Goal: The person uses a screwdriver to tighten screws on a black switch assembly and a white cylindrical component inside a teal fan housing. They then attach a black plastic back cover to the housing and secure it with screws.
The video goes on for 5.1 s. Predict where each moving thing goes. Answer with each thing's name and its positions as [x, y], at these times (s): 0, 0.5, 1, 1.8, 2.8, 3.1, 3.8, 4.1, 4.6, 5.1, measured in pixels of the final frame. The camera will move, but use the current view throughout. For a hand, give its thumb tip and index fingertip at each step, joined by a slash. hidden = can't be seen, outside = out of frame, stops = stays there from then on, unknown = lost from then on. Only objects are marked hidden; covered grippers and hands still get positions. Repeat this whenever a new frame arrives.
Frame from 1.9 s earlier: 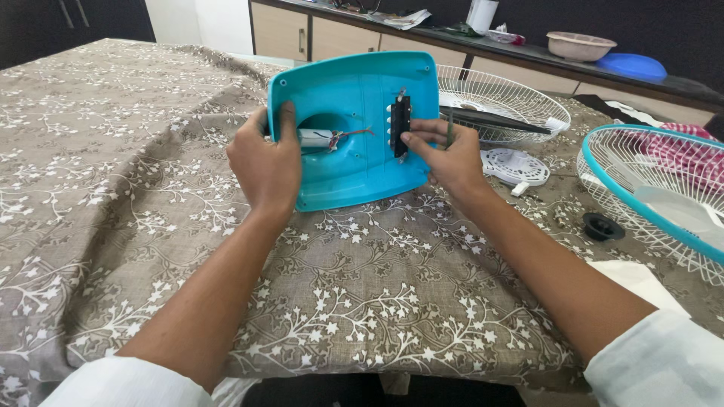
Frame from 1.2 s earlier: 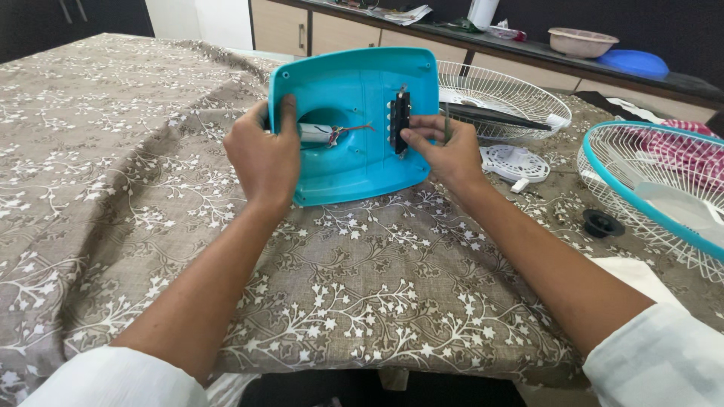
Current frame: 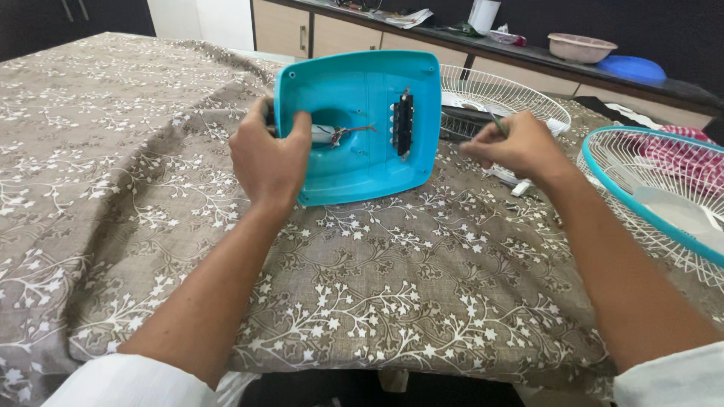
green-handled screwdriver: [498, 124] [533, 174] [533, 174] [534, 183] [494, 153] [488, 156] [483, 79] [460, 77] [458, 92] [454, 93]
small metal screw: hidden hidden hidden hidden hidden hidden [441, 106] [433, 103] [418, 99] [403, 94]
left hand: [301, 113]/[286, 115] [301, 121]/[286, 115] [301, 124]/[287, 117] [301, 126]/[286, 114] [300, 128]/[287, 116] [301, 130]/[289, 116] [345, 121]/[308, 60] [386, 141]/[376, 76] [396, 102]/[398, 25] [401, 128]/[378, 44]
right hand: [464, 152]/[477, 158] [520, 210]/[517, 199] [520, 213]/[523, 200] [518, 222]/[518, 212] [489, 182]/[483, 169] [483, 184]/[479, 176] [449, 109]/[448, 100] [418, 87]/[425, 70] [411, 95]/[415, 89] [405, 96]/[411, 90]

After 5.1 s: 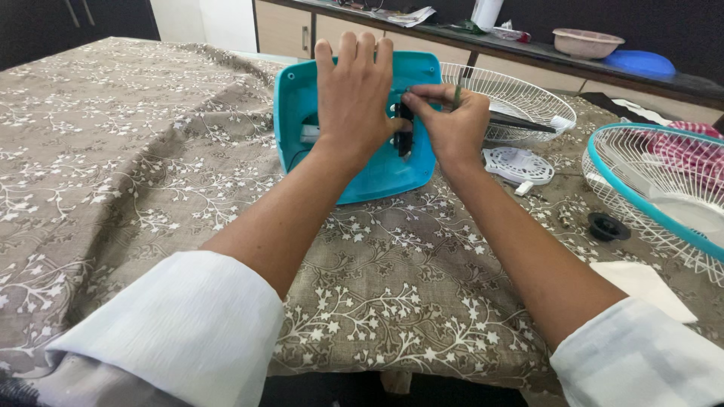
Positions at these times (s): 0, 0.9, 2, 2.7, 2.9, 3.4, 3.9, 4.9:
green-handled screwdriver: [457, 93] [433, 96] [439, 96] [443, 104] [439, 107] [436, 106] [436, 99] [446, 95]
right hand: [407, 97]/[413, 91] [406, 93]/[412, 83] [403, 93]/[413, 90] [442, 111]/[442, 97] [438, 112]/[436, 100] [436, 111]/[434, 101] [440, 107]/[441, 97] [444, 102]/[447, 87]

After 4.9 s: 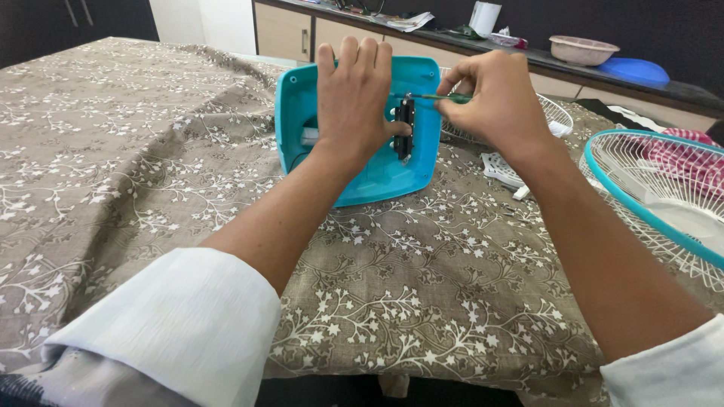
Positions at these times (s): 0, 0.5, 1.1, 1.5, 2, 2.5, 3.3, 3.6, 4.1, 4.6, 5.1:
green-handled screwdriver: [443, 97] [441, 97] [429, 101] [435, 102] [429, 101] [434, 106] [429, 102] [434, 106] [429, 94] [440, 97] [433, 99]
right hand: [441, 105]/[444, 90] [440, 106]/[443, 95] [437, 95]/[442, 108] [429, 108]/[438, 96] [428, 105]/[437, 98] [436, 121]/[444, 105] [430, 89]/[440, 94] [434, 113]/[442, 101] [425, 83]/[437, 85] [431, 106]/[444, 91] [432, 85]/[442, 100]

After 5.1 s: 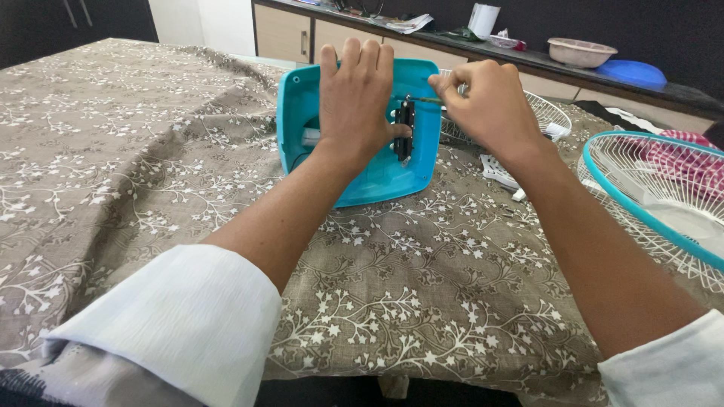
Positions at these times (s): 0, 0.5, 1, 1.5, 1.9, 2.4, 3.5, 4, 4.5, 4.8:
green-handled screwdriver: [434, 101] [441, 98] [435, 105] [434, 98] [437, 99] [441, 99] [438, 101] [438, 101] [438, 106] [435, 121]
right hand: [433, 86]/[443, 102] [425, 101]/[445, 94] [435, 120]/[450, 103] [425, 95]/[439, 91] [431, 106]/[448, 89] [429, 104]/[436, 92] [429, 109]/[439, 98] [427, 107]/[436, 98] [423, 111]/[437, 100] [423, 141]/[436, 124]

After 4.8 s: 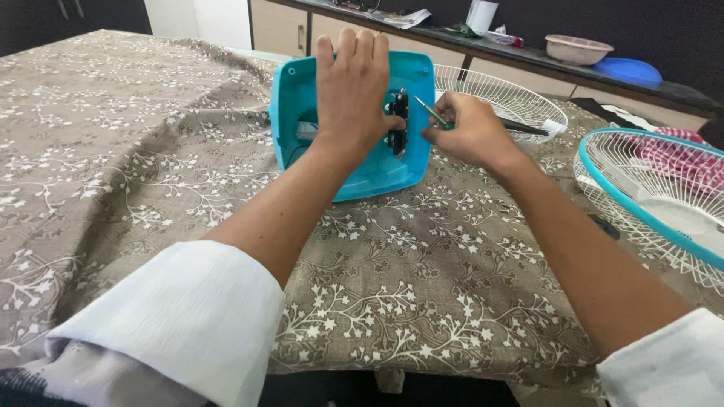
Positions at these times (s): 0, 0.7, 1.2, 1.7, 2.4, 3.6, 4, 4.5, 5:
green-handled screwdriver: [434, 114] [460, 129] [507, 149] [493, 158] [432, 143] [431, 145] [431, 145] [428, 167] [426, 167]
right hand: [422, 135]/[435, 118] [434, 141]/[453, 149] [499, 171]/[499, 162] [482, 182]/[490, 174] [406, 164]/[406, 157] [404, 164]/[407, 158] [404, 163]/[420, 153] [437, 181]/[438, 167] [431, 180]/[433, 165]

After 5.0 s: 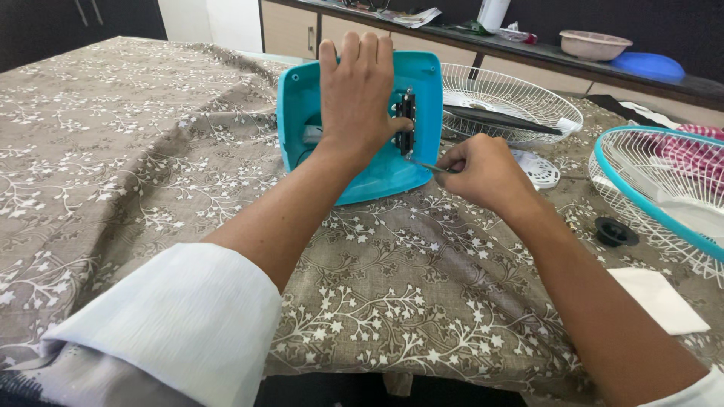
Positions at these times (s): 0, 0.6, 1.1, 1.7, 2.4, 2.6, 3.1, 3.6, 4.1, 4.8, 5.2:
right hand: [440, 181]/[442, 166] [439, 181]/[441, 167] [436, 180]/[440, 171] [430, 166]/[428, 171] [434, 167]/[439, 162] [436, 162]/[436, 162] [429, 165]/[440, 166] [429, 184]/[439, 161] [431, 171]/[438, 161] [427, 180]/[437, 165] [426, 162]/[435, 168]

